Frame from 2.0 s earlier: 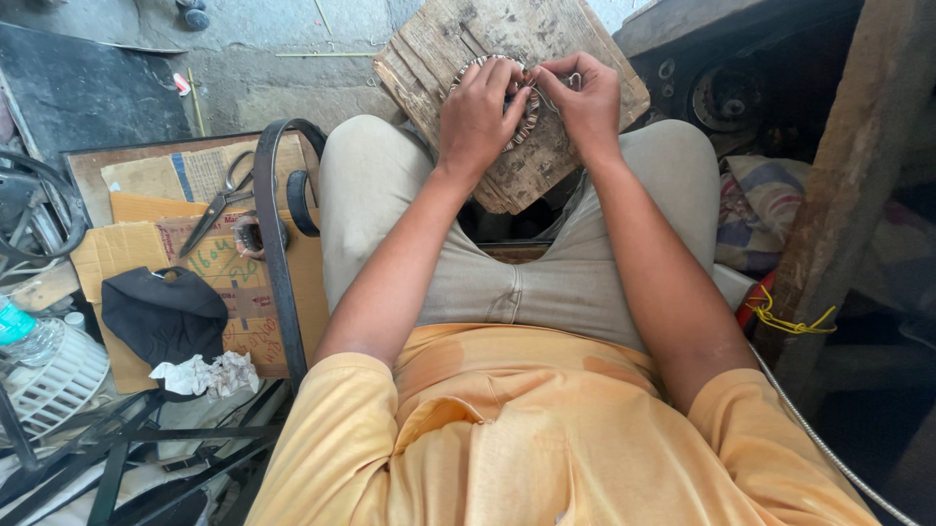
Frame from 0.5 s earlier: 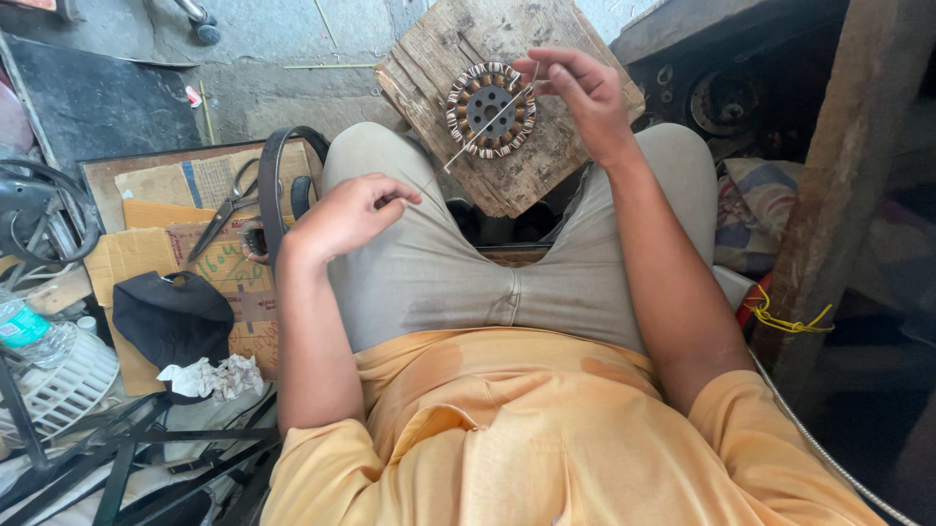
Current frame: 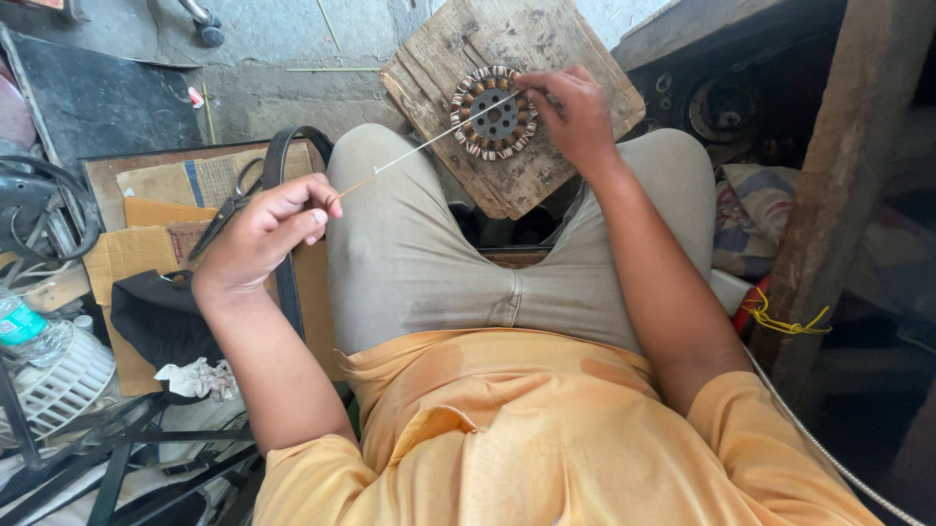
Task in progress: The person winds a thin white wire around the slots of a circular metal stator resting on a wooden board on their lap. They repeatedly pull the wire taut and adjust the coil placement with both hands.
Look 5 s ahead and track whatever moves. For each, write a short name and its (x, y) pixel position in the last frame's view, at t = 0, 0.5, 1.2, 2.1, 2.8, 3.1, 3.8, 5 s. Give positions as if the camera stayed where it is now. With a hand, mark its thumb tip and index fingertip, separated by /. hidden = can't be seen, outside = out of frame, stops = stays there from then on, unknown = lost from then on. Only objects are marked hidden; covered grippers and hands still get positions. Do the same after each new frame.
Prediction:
thin white wire: (439, 136) (439, 147) (532, 83) (544, 81) (563, 65) (556, 75) (546, 88) (558, 73)
left hand: (321, 221)/(334, 218) (324, 252)/(325, 256) (478, 121)/(489, 127) (525, 76)/(527, 72) (534, 99)/(523, 79) (527, 91)/(520, 82) (537, 90)/(530, 59) (542, 84)/(536, 78)
right hand: (530, 93)/(520, 79) (522, 93)/(523, 78) (538, 100)/(548, 78) (547, 71)/(556, 59) (563, 64)/(565, 53) (556, 66)/(558, 55) (569, 61)/(563, 50) (548, 77)/(552, 66)

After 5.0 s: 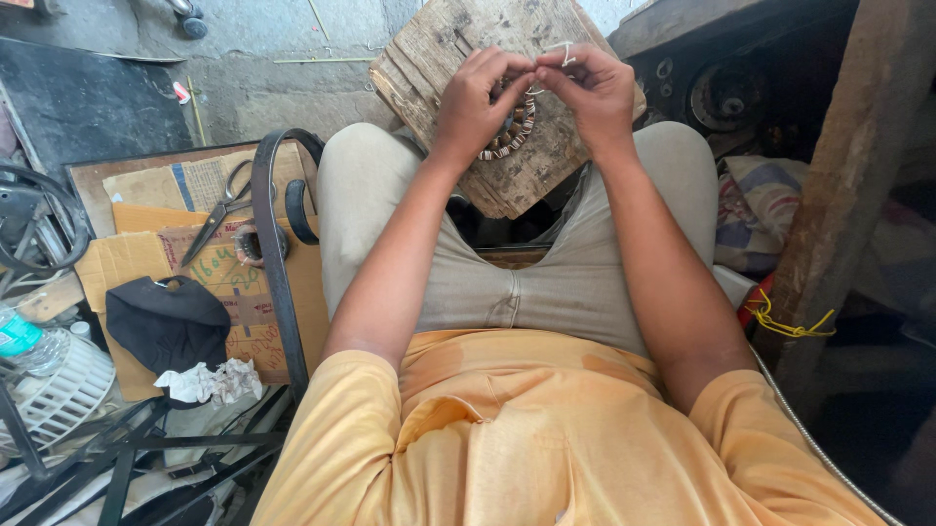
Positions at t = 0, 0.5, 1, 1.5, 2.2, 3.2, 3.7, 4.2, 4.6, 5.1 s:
left hand: (537, 80)/(531, 73) (529, 88)/(532, 79) (523, 75)/(522, 72) (525, 72)/(525, 66) (518, 82)/(513, 76) (510, 76)/(504, 74) (510, 76)/(505, 76) (510, 73)/(502, 72) (511, 74)/(503, 73) (511, 65)/(505, 68)
right hand: (543, 72)/(547, 60) (548, 70)/(551, 61) (539, 72)/(545, 69) (545, 73)/(550, 65) (559, 59)/(565, 55) (550, 65)/(558, 60) stops

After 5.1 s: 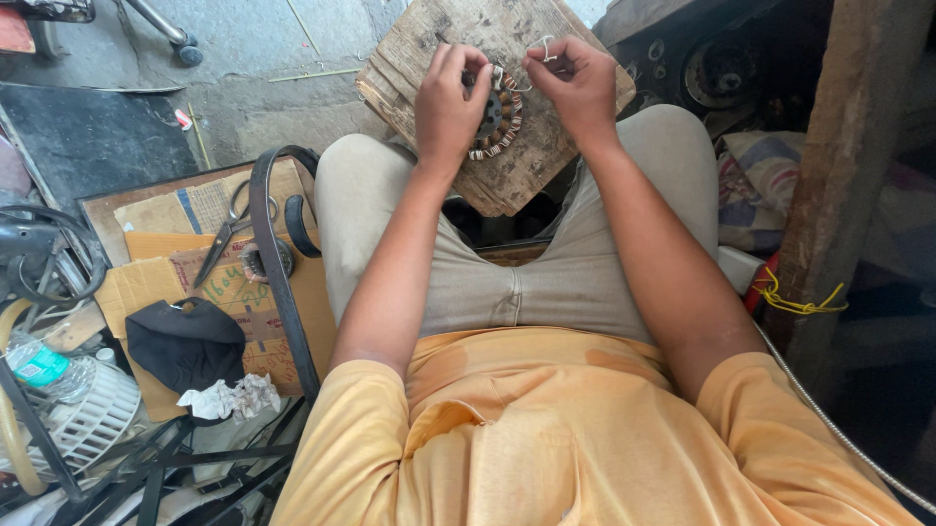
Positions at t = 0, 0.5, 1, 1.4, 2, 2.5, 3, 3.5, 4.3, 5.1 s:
left hand: (490, 67)/(484, 69) (487, 63)/(486, 56) (509, 84)/(508, 65) (501, 83)/(503, 67) (495, 79)/(495, 72) (509, 90)/(494, 83) (507, 91)/(494, 82) stops
right hand: (528, 60)/(532, 58) (528, 59)/(531, 57) (527, 61)/(530, 58) (526, 61)/(529, 59) (526, 61)/(531, 60) (525, 62)/(532, 66) (527, 63)/(536, 69) (528, 67)/(539, 71) stops

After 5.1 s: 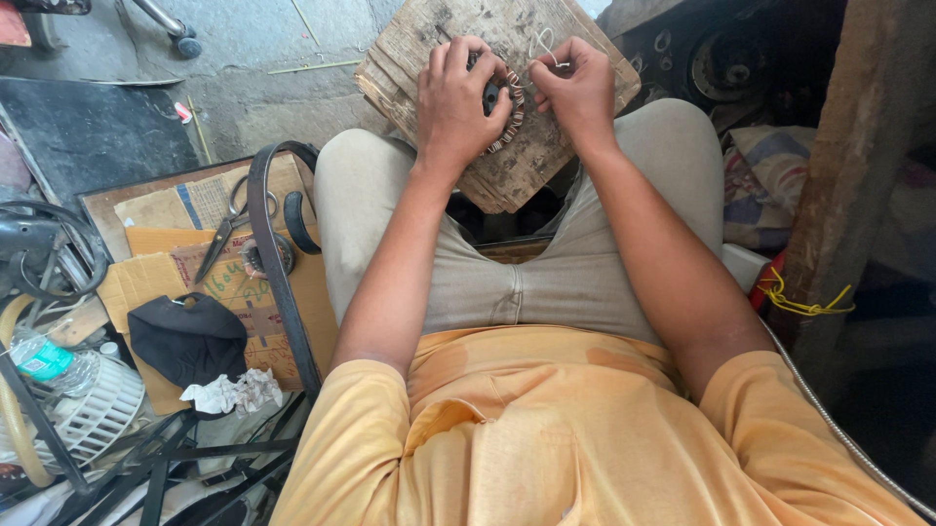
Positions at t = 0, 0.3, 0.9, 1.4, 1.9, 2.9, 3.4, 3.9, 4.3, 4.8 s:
thin white wire: (541, 54) (542, 53) (539, 57) (536, 58) (537, 58) (539, 60) (535, 58) (529, 59) (525, 59) (510, 59)
left hand: (504, 93)/(495, 77) (504, 93)/(495, 77) (501, 90)/(495, 80) (502, 89)/(497, 80) (502, 88)/(495, 79) (506, 99)/(499, 83) (501, 85)/(492, 78) (510, 90)/(492, 88) (510, 85)/(496, 94) (487, 82)/(476, 91)
right hand: (534, 61)/(543, 69) (533, 55)/(544, 63) (530, 66)/(540, 70) (528, 64)/(535, 64) (530, 61)/(539, 67) (525, 63)/(536, 66) (521, 62)/(531, 67) (520, 63)/(528, 68) (517, 66)/(523, 66) (522, 69)/(519, 51)

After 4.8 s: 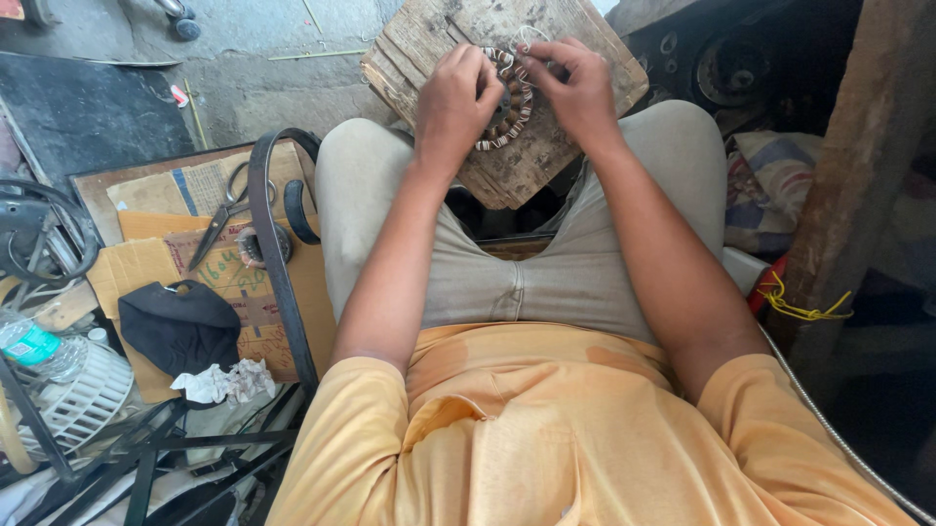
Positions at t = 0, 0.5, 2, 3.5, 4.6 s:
thin white wire: (515, 51) (463, 63) (408, 74) (567, 105) (554, 95)
round metal stator with copper coils: (488, 101) (488, 101) (488, 101) (510, 66) (478, 87)
left hand: (491, 74)/(480, 83) (382, 48)/(379, 62) (220, 87)/(221, 98) (538, 105)/(514, 7) (521, 83)/(506, 78)
right hand: (527, 63)/(524, 44) (546, 59)/(528, 10) (526, 60)/(523, 46) (649, 50)/(628, 65) (638, 36)/(632, 42)

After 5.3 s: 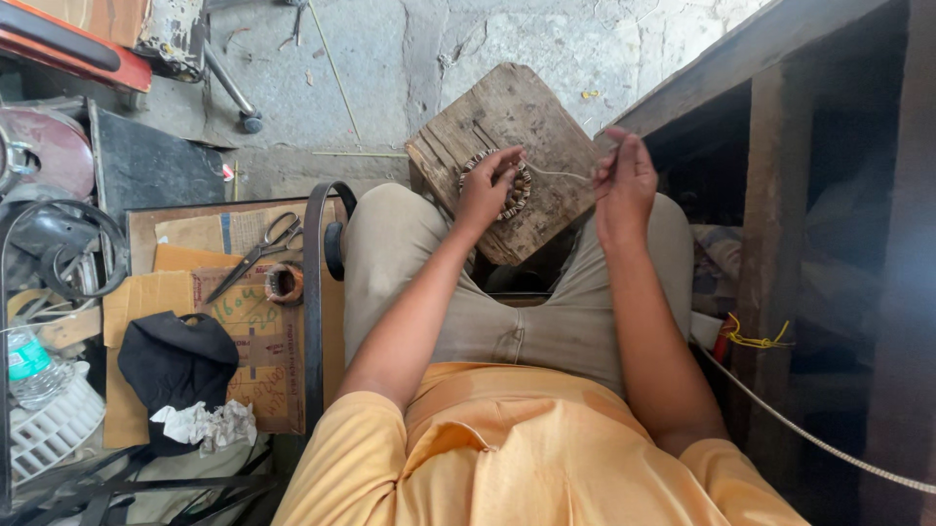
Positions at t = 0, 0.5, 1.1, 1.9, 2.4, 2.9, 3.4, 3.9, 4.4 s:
thin white wire: (560, 174) (570, 156) (551, 153) (583, 171) (567, 170) (545, 180) (538, 186) (533, 182) (532, 177)
left hand: (513, 170)/(519, 147) (512, 165)/(520, 148) (499, 154)/(517, 140) (536, 185)/(524, 160) (532, 186)/(530, 168) (524, 187)/(520, 178) (523, 185)/(517, 180) (531, 207)/(516, 160) (527, 207)/(520, 164)
right hand: (633, 143)/(612, 138) (671, 144)/(666, 132) (555, 175)/(556, 169) (640, 152)/(643, 153) (604, 146)/(605, 143) (550, 174)/(556, 168) (540, 177)/(544, 171) stops

